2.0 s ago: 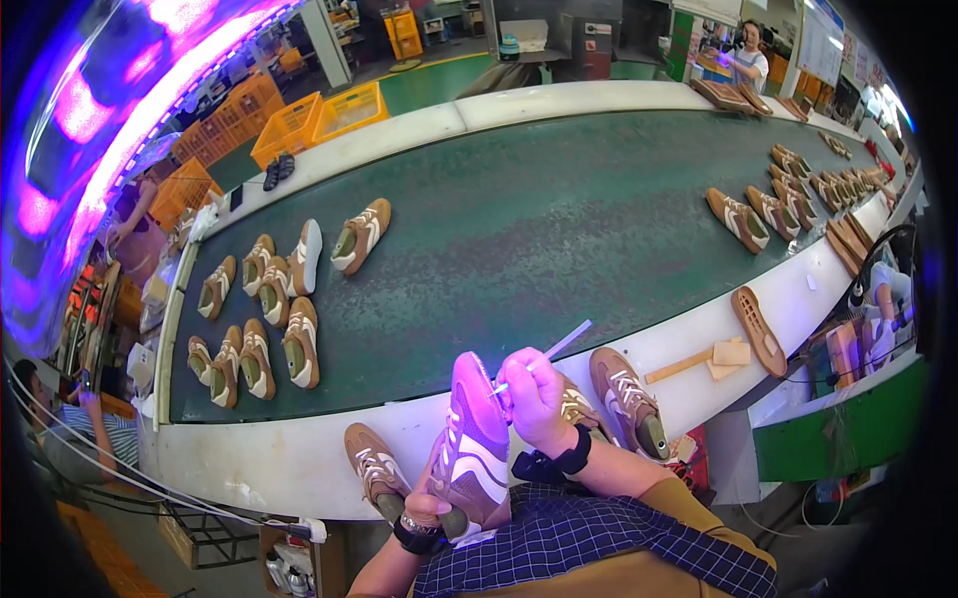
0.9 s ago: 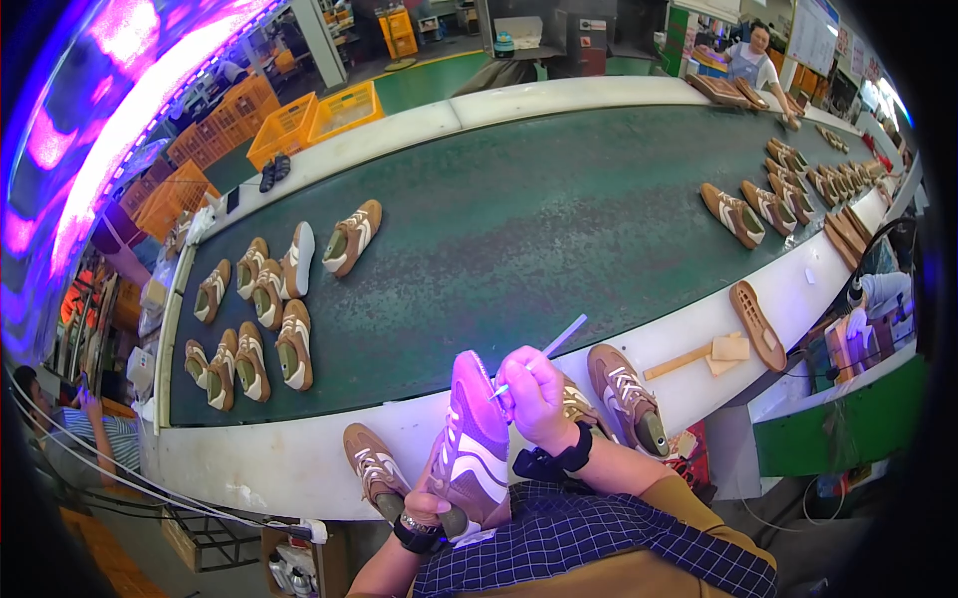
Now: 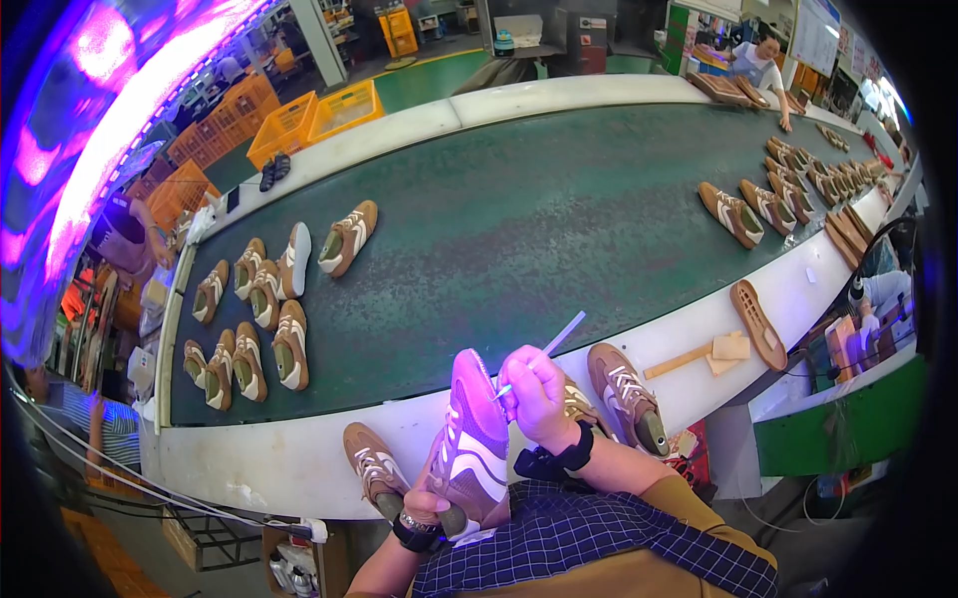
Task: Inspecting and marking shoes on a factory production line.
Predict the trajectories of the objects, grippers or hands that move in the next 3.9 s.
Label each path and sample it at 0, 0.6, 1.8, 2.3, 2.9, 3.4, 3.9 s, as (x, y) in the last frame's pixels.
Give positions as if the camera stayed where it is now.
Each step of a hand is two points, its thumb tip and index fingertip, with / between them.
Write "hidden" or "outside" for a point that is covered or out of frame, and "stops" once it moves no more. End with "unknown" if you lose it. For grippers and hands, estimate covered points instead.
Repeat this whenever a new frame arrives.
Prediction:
thin white marking pen: (542, 353) (546, 357) hidden (555, 372) (560, 348) (543, 346) (535, 349)

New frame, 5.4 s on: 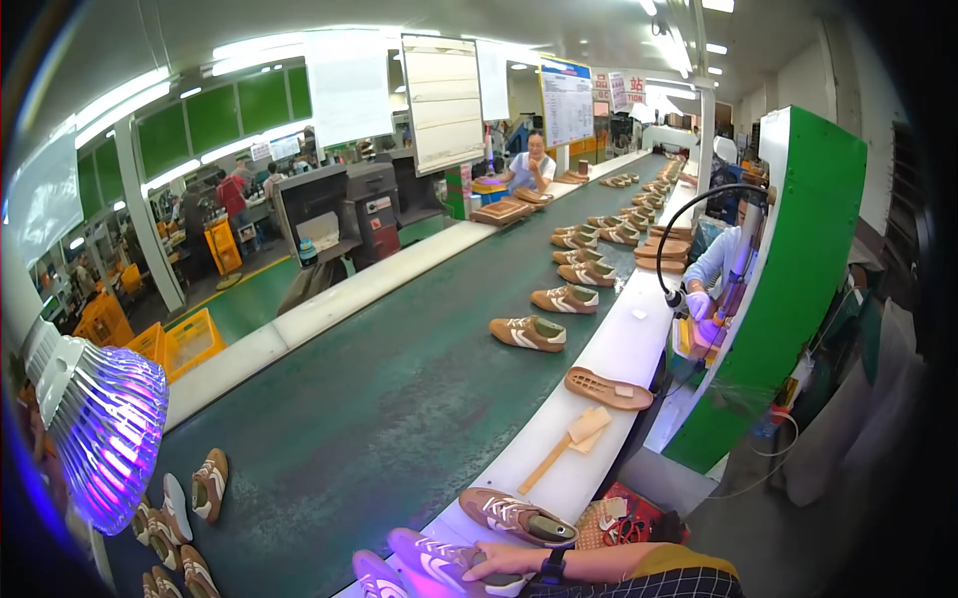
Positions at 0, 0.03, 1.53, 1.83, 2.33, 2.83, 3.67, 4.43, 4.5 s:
brown sneaker with white stripes: (380, 577) (377, 575) outside outside outside outside outside (254, 561) (254, 561)
brown sneaker with white stripes: (449, 565) (441, 566) (425, 559) (447, 550) (446, 533) (448, 536) (456, 530) (468, 556) (449, 556)
left hand: outside/(402, 585) outside/(408, 582) outside/(385, 595) outside/(364, 597) outside outside outside outside/(283, 597) outside
right hand: (465, 575)/(467, 557) (460, 578)/(459, 562) (450, 562)/(423, 564) (454, 548)/(436, 551) (443, 525)/(430, 522) (442, 530)/(430, 529) (446, 528)/(433, 529) (450, 544)/(436, 549) (432, 540)/(417, 546)

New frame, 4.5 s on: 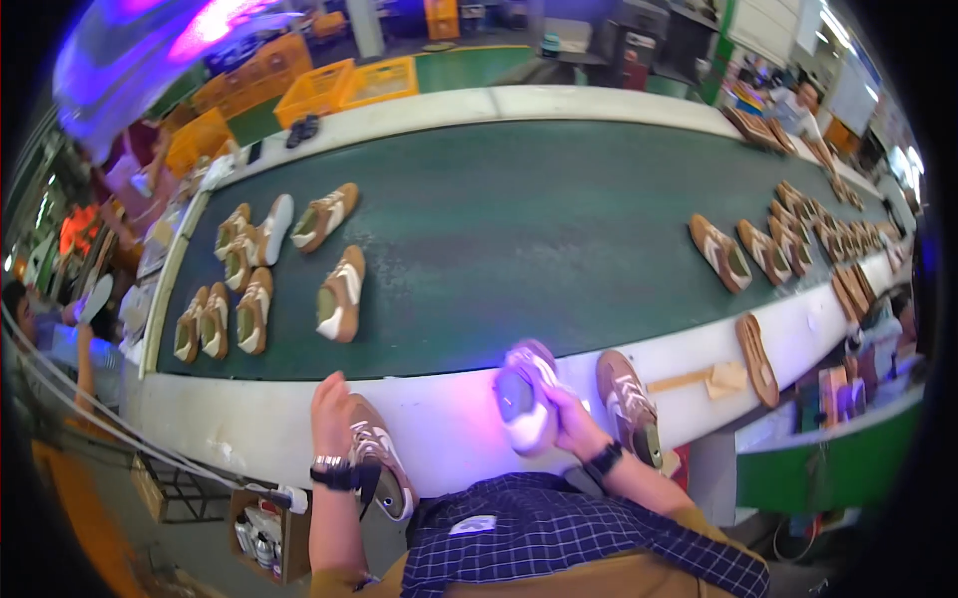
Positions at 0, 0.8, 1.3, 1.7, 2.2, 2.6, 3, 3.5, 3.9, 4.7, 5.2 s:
brown sneaker with white stripes: (527, 396) (404, 220) stops
brown sneaker with white stripes: (380, 459) (387, 456) (477, 418) (467, 392) (481, 394) (462, 401) (464, 411) (442, 398) stops
brown sneaker with white stripes: (629, 405) (649, 396) (603, 401) (544, 402) (538, 394) (542, 418) (542, 417) (579, 376) (579, 380) (577, 374) (585, 375)
left hand: (340, 382)/(342, 373) (390, 461)/(370, 435) (476, 418)/(464, 392) (447, 420)/(455, 410) (462, 406)/(464, 384) (444, 428)/(456, 383) (444, 432)/(458, 388) (414, 392)/(429, 368) (418, 399)/(423, 377) (427, 392)/(435, 376) (431, 396)/(435, 378)
right hand: (545, 380)/(523, 374) (616, 407)/(646, 375) (568, 431)/(593, 413) (518, 424)/(524, 396) (528, 420)/(540, 382) (567, 430)/(529, 386) (567, 426)/(527, 388) (598, 370)/(583, 343) (592, 373)/(579, 358) stops

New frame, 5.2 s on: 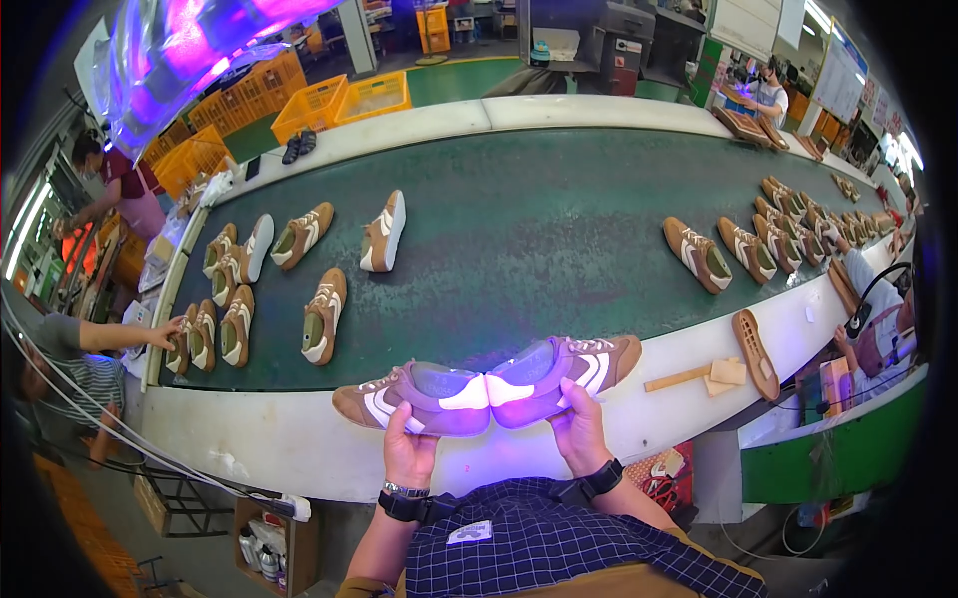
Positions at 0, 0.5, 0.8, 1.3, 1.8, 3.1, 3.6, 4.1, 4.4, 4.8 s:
brown sneaker with white stripes: (415, 399) (419, 403) (455, 412) (482, 420) (460, 412) (467, 381) (490, 404) (505, 410) (525, 417) (535, 424)
brown sneaker with white stripes: (560, 378) (560, 378) (568, 397) (631, 395) stops
thin white marking pen: hidden hidden hidden (544, 454) (522, 442) (516, 382) (546, 390) (582, 370) (630, 373) (611, 372)
left hand: (406, 404)/(411, 386) (410, 408)/(414, 389) (424, 408)/(445, 388) (449, 414)/(480, 402) (460, 449)/(442, 381) (477, 411)/(441, 345) (506, 428)/(477, 379) (519, 433)/(499, 390) (533, 442)/(526, 389) (538, 451)/(536, 399)
right hand: (570, 381)/(557, 370) (567, 381)/(560, 370) (580, 395)/(573, 390) (499, 463)/(507, 396) (483, 445)/(480, 385) (489, 400)/(486, 360) (522, 389)/(509, 378) (584, 355)/(564, 346) (601, 365)/(574, 360) (590, 377)/(579, 375)

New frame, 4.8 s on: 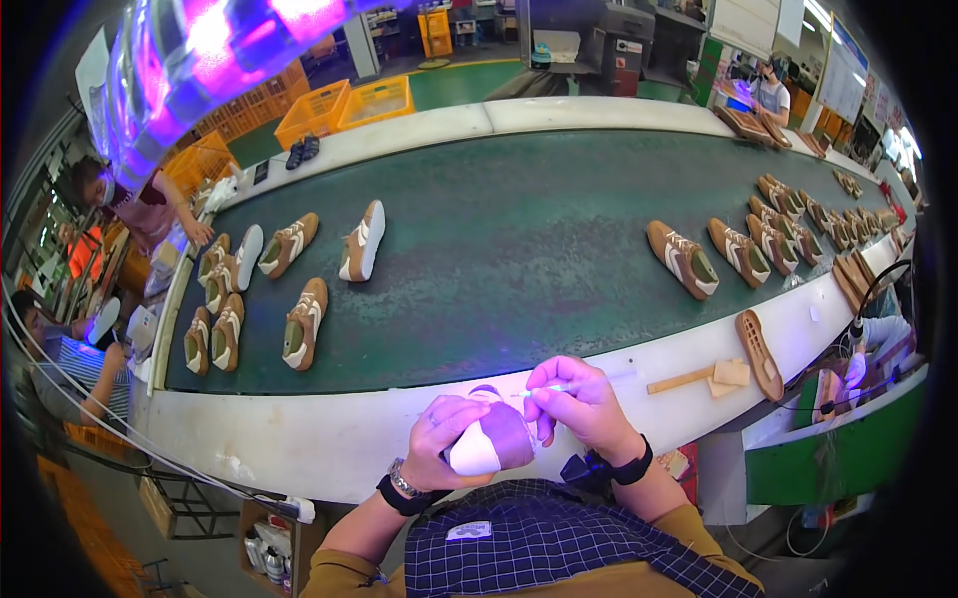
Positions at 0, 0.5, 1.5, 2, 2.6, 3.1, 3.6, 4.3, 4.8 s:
brown sneaker with white stripes: (489, 435) (494, 444) (511, 433) (528, 415) (529, 416) (534, 418) (540, 416) (545, 414) (550, 411)
thin white marking pen: (566, 386) (554, 370) (572, 366) (592, 348) (595, 347) (605, 350) (609, 348) (620, 352) (623, 350)
left hand: (494, 462)/(488, 410) (499, 473)/(490, 420) (517, 462)/(508, 408) (533, 444)/(528, 388) (536, 447)/(527, 389) (539, 442)/(534, 388) (542, 439)/(540, 386) (549, 435)/(546, 384) (553, 434)/(551, 384)
right hand: (541, 390)/(533, 388) (525, 392)/(518, 395) (540, 387)/(536, 389) (563, 365)/(560, 369) (564, 367)/(560, 372) (571, 370)/(567, 370) (578, 365)/(573, 371) (586, 371)/(581, 370) (589, 367)/(584, 369)

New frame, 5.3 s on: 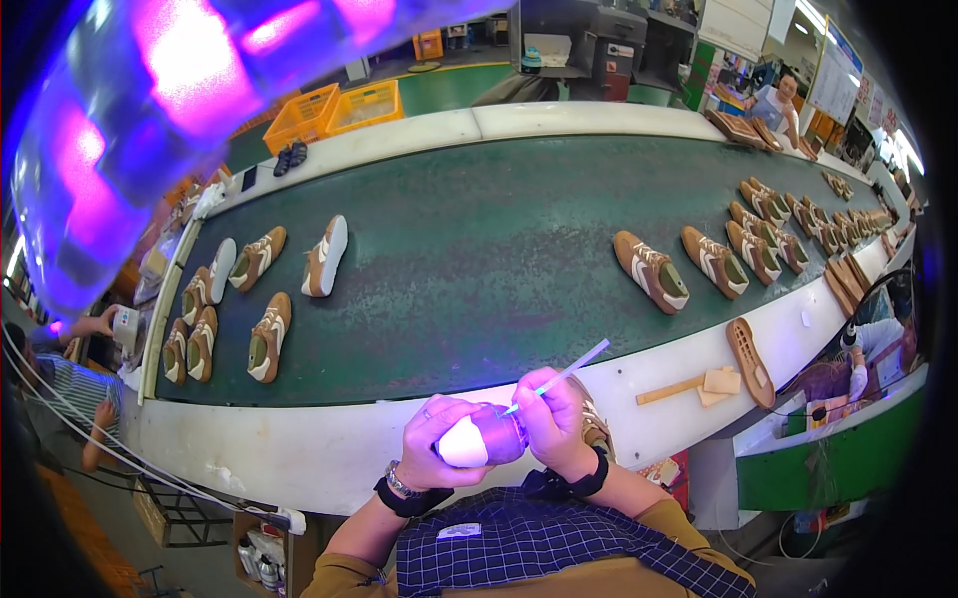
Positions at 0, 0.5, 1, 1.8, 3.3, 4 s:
brown sneaker with white stripes: (482, 437) (487, 435) (492, 434) (500, 430) stops
thin white marking pen: (558, 377) (569, 383) (576, 383) (588, 386) (599, 401) (582, 374)
left hand: (489, 458)/(480, 409) (498, 457)/(485, 411) (503, 457)/(492, 410) (512, 455)/(498, 405) (521, 451)/(508, 397) (513, 457)/(517, 405)
right hand: (521, 391)/(518, 396) (532, 397)/(526, 398) (538, 397)/(533, 397) (549, 400)/(545, 401) (560, 413)/(557, 416) (554, 389)/(549, 394)

